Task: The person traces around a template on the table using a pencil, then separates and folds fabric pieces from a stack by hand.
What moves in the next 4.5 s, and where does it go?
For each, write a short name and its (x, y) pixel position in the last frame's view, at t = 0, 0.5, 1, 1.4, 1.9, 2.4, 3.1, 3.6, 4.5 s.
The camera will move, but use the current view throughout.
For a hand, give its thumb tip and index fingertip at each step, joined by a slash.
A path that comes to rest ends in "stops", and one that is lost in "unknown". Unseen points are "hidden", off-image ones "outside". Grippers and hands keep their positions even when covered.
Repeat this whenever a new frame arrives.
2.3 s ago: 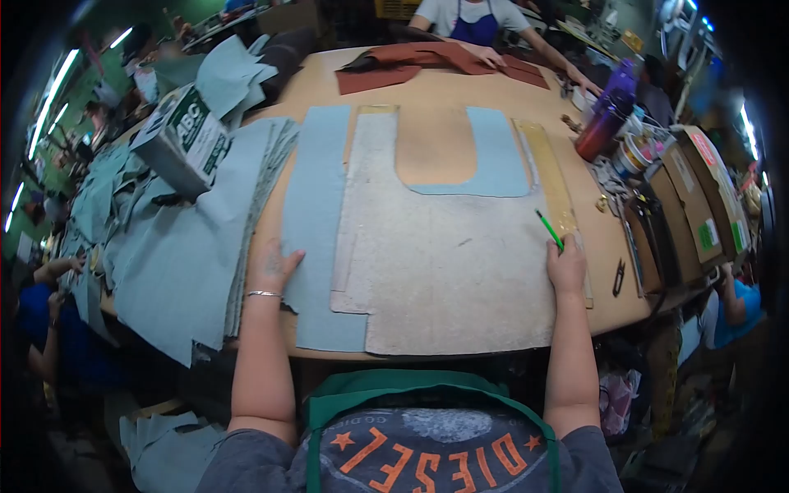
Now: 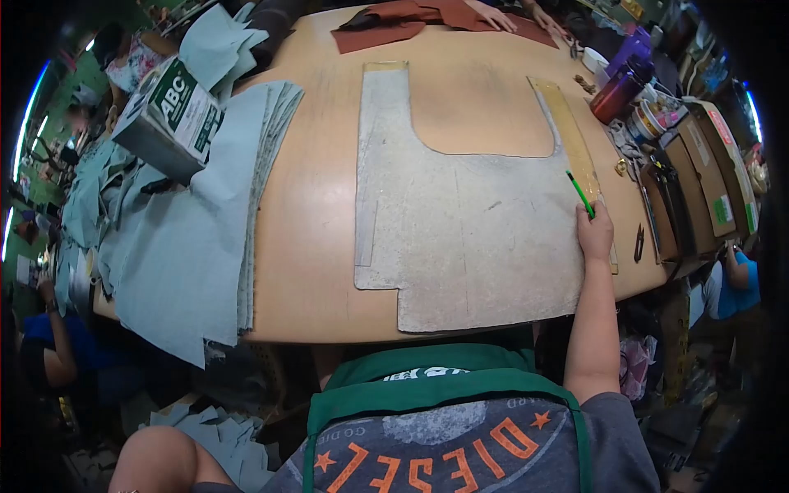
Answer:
stack of pale blue fabric pieces: (197, 240) (197, 240) (197, 240) (197, 240) (197, 240) (187, 252) (187, 242) (188, 226) (190, 218)

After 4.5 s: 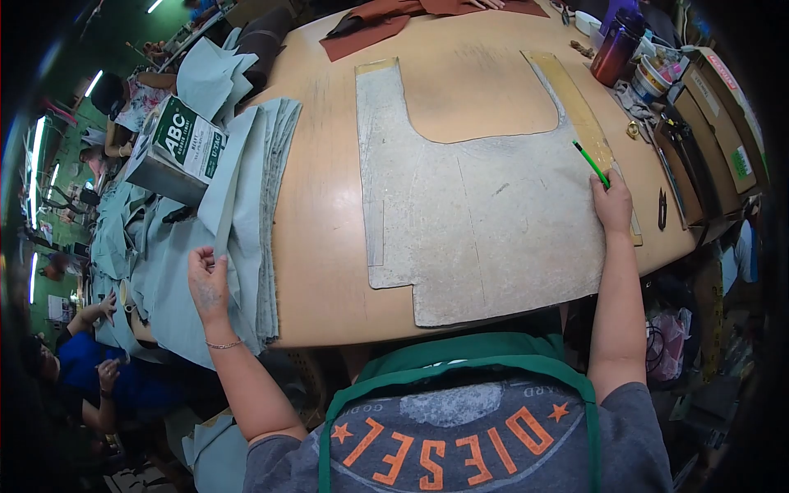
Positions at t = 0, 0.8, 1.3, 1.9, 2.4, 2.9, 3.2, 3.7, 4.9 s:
stack of pale blue fabric pieces: (210, 240) (204, 263) (204, 263) (204, 263) (204, 263) (204, 263) (204, 263) (212, 250) (212, 267)
left hand: (220, 251)/(216, 259) (248, 225)/(233, 212) (270, 223)/(233, 197) (270, 229)/(238, 202) (269, 233)/(239, 207) (245, 193)/(235, 182) (256, 183)/(246, 168) (249, 179)/(244, 169) (221, 243)/(229, 236)
right hand: (594, 176)/(603, 181) (595, 175)/(603, 174) (599, 177)/(606, 179) (603, 185)/(609, 188) (608, 190)/(610, 181) (497, 170)/(504, 148) (283, 146)/(289, 125) (268, 119)/(274, 105) (235, 236)/(245, 233)

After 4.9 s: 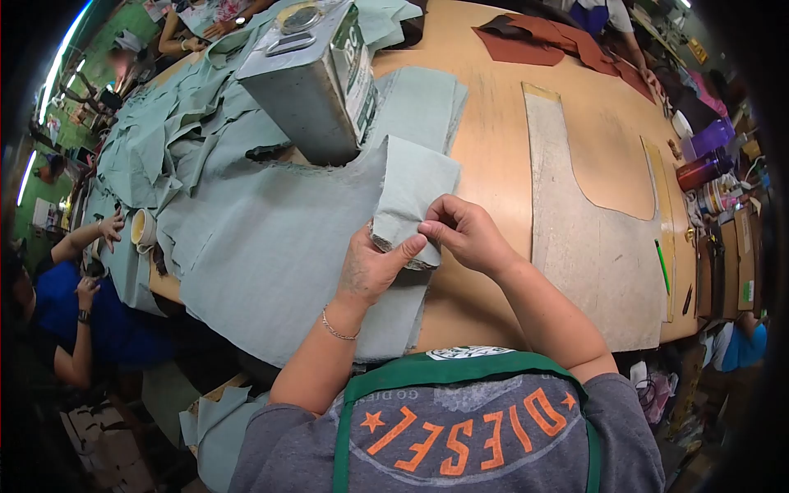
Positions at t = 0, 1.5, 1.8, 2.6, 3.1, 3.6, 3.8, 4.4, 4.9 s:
left hand: (420, 238)/(414, 226) (435, 241)/(425, 224) (414, 238)/(415, 224) (416, 244)/(407, 246) (226, 347)/(246, 304) (245, 371)/(259, 332) (359, 278)/(370, 265) (405, 260)/(403, 256) (397, 263)/(396, 248)
right hand: (421, 229)/(431, 228) (455, 232)/(461, 225) (445, 235)/(457, 221) (458, 200)/(458, 192) (451, 47)/(447, 44) (431, 55)/(441, 48) (400, 217)/(417, 190) (415, 292)/(432, 263) (412, 263)/(423, 256)

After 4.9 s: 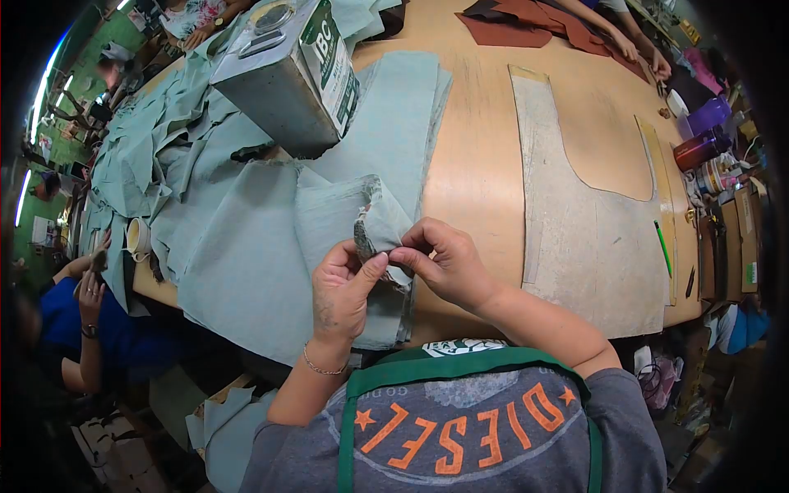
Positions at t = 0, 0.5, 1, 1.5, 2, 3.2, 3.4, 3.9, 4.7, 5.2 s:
stack of pale blue fabric pieces: (314, 234) (317, 232) (312, 227) (302, 229) (310, 231) (302, 227) (300, 225) (305, 218) (300, 220) (315, 224)
left hand: (380, 256)/(378, 241) (389, 250)/(388, 242) (363, 266)/(353, 272) (169, 352)/(176, 305) unknown
right hand: (396, 255)/(407, 248) (403, 255)/(415, 245) (423, 208)/(431, 199) (434, 57)/(441, 54) (427, 50)/(427, 50) (405, 238)/(416, 230) (387, 251)/(415, 239) (399, 217)/(410, 209) (409, 45)/(423, 37) (389, 269)/(416, 260)

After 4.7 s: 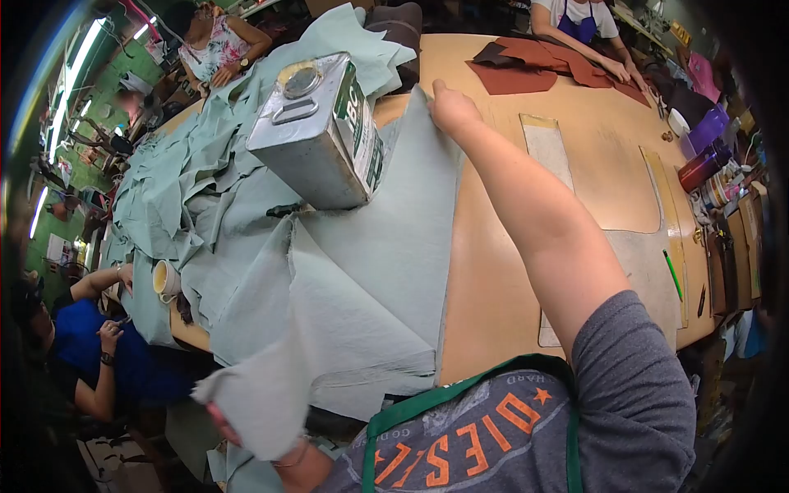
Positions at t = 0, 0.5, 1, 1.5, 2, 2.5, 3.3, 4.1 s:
stack of pale blue fabric pieces: (339, 283) (357, 291) (355, 294) (357, 294) (347, 286) (357, 296) (356, 285) (353, 281)
left hand: (213, 406)/(218, 369) (416, 315)/(424, 305) (419, 319)/(416, 317) (186, 406)/(194, 357) (331, 354)/(345, 320) (425, 318)/(436, 317) (392, 341)/(387, 342) (286, 400)/(294, 351)
right hand: (428, 105)/(440, 96) (425, 330)/(446, 320) (445, 305)/(455, 298) (462, 159)/(463, 156) (420, 137)/(441, 140) (434, 330)/(453, 329) (415, 285)/(425, 280) (407, 137)/(430, 136)

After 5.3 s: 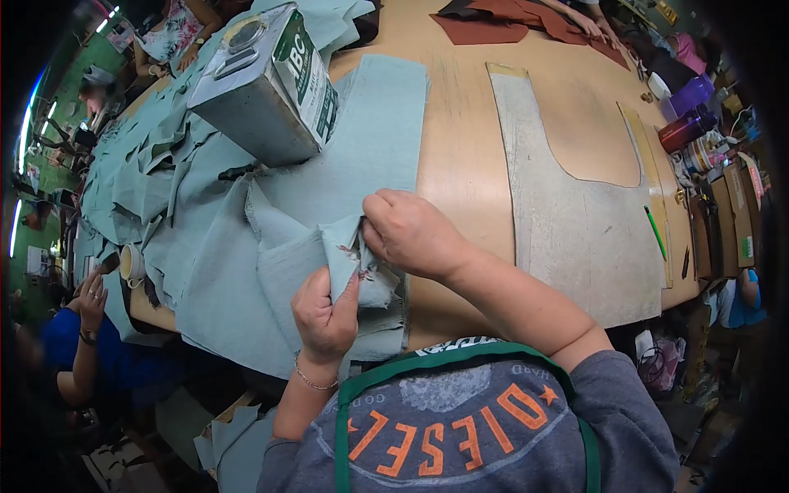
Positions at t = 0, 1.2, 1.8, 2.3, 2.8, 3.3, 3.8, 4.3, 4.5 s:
left hand: (358, 285)/(349, 283) (374, 273)/(388, 263) (384, 274)/(386, 277) (207, 401)/(215, 337) (289, 362)/(299, 315) (380, 300)/(387, 293) (381, 296)/(380, 299) (381, 288)/(379, 288) (369, 309)/(359, 308)
right hand: (378, 213)/(386, 208) (386, 294)/(414, 270) (416, 239)/(424, 236) (435, 88)/(435, 87) (385, 69)/(408, 74) (390, 330)/(406, 305) (411, 275)/(421, 266) (401, 276)/(411, 268) (416, 208)/(420, 200)

